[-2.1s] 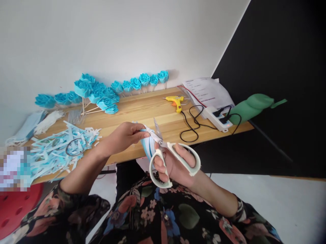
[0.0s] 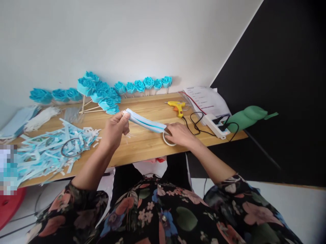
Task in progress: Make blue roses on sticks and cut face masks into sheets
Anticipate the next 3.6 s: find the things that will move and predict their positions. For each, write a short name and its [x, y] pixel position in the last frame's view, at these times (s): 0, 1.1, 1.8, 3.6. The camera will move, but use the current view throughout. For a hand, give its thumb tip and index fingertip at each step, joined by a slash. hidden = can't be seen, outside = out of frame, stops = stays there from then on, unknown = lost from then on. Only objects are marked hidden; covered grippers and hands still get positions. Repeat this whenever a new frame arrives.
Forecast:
stack of light blue mask sheets: [146, 123] [145, 115] stops
small bunch of white ear loops: [126, 135] [124, 134] [133, 140] [49, 111]
left hand: [130, 113]/[126, 122] [116, 121]/[123, 111] [128, 120]/[138, 117] [48, 112]/[48, 115]
right hand: [167, 132]/[165, 127] [126, 127]/[124, 121] [128, 126]/[135, 129] unknown

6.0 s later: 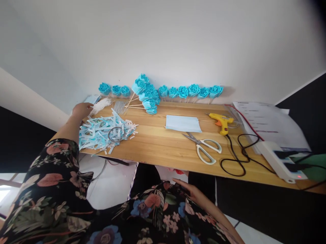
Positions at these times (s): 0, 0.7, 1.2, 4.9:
left hand: [92, 107]/[92, 106] [92, 102]/[93, 99] [92, 104]/[93, 97] [128, 106]/[117, 96]
right hand: [178, 194]/[170, 181] [176, 190]/[165, 183] [172, 190]/[166, 185] [181, 197]/[170, 187]

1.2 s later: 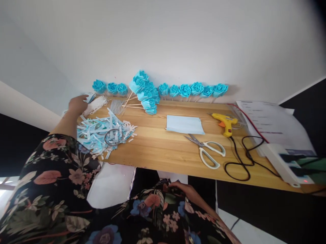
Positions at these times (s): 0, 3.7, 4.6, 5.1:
left hand: [86, 104]/[87, 96] [125, 106]/[114, 95] [167, 193]/[171, 192] [185, 197]/[180, 200]
right hand: [174, 195]/[168, 189] [183, 202]/[172, 192] [202, 203]/[196, 192] [207, 160]/[208, 148]

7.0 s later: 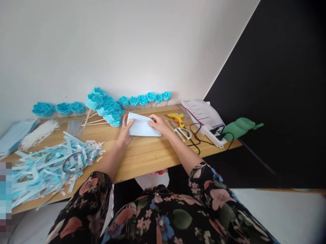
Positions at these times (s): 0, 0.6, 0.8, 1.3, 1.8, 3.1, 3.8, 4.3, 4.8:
stack of light blue mask sheets: [143, 125] [142, 117] [144, 118] [143, 120] [141, 120] [147, 122] [144, 124] [145, 123] [140, 123]
right hand: [148, 122]/[149, 121] [147, 120]/[146, 116] [148, 122]/[147, 122] [148, 124]/[146, 122] [150, 121]/[152, 116] [149, 123]/[149, 125] [147, 125]/[147, 125] [150, 122]/[152, 126] [158, 118]/[155, 115]

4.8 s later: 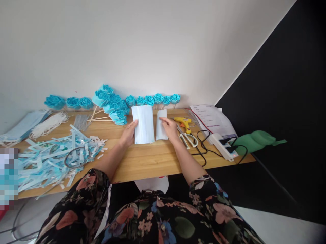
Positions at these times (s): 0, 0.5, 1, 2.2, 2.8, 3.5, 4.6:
stack of light blue mask sheets: [144, 125] [146, 127] [138, 123] [147, 125] [148, 129] [134, 121] [149, 121]
left hand: [138, 120]/[141, 120] [142, 122]/[143, 124] [133, 117]/[137, 119] [137, 119]/[139, 119] [143, 123]/[145, 123] [130, 116]/[134, 115] [144, 124]/[139, 117]
right hand: [163, 121]/[161, 118] [152, 125]/[157, 130] [167, 119]/[171, 111] [160, 121]/[159, 120] [153, 125]/[153, 129] [162, 121]/[162, 115] [153, 124]/[156, 110]

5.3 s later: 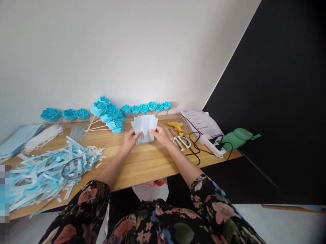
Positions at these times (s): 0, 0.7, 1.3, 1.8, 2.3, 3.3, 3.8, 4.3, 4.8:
stack of light blue mask sheets: [145, 127] [140, 127] [151, 130] [147, 128] [152, 128] [148, 129] [148, 129] [149, 129] [152, 126]
left hand: [143, 132]/[141, 130] [143, 132]/[141, 129] [148, 137]/[146, 135] [145, 135]/[141, 126] [145, 135]/[142, 127] [145, 134]/[144, 134] [145, 135]/[143, 132] [144, 133]/[142, 132] [139, 129]/[139, 127]
right hand: [148, 130]/[147, 129] [143, 126]/[142, 116] [147, 134]/[147, 132] [146, 134]/[145, 130] [147, 133]/[146, 129] [146, 134]/[146, 132] [145, 135]/[145, 133] [146, 134]/[145, 131] [149, 131]/[148, 129]

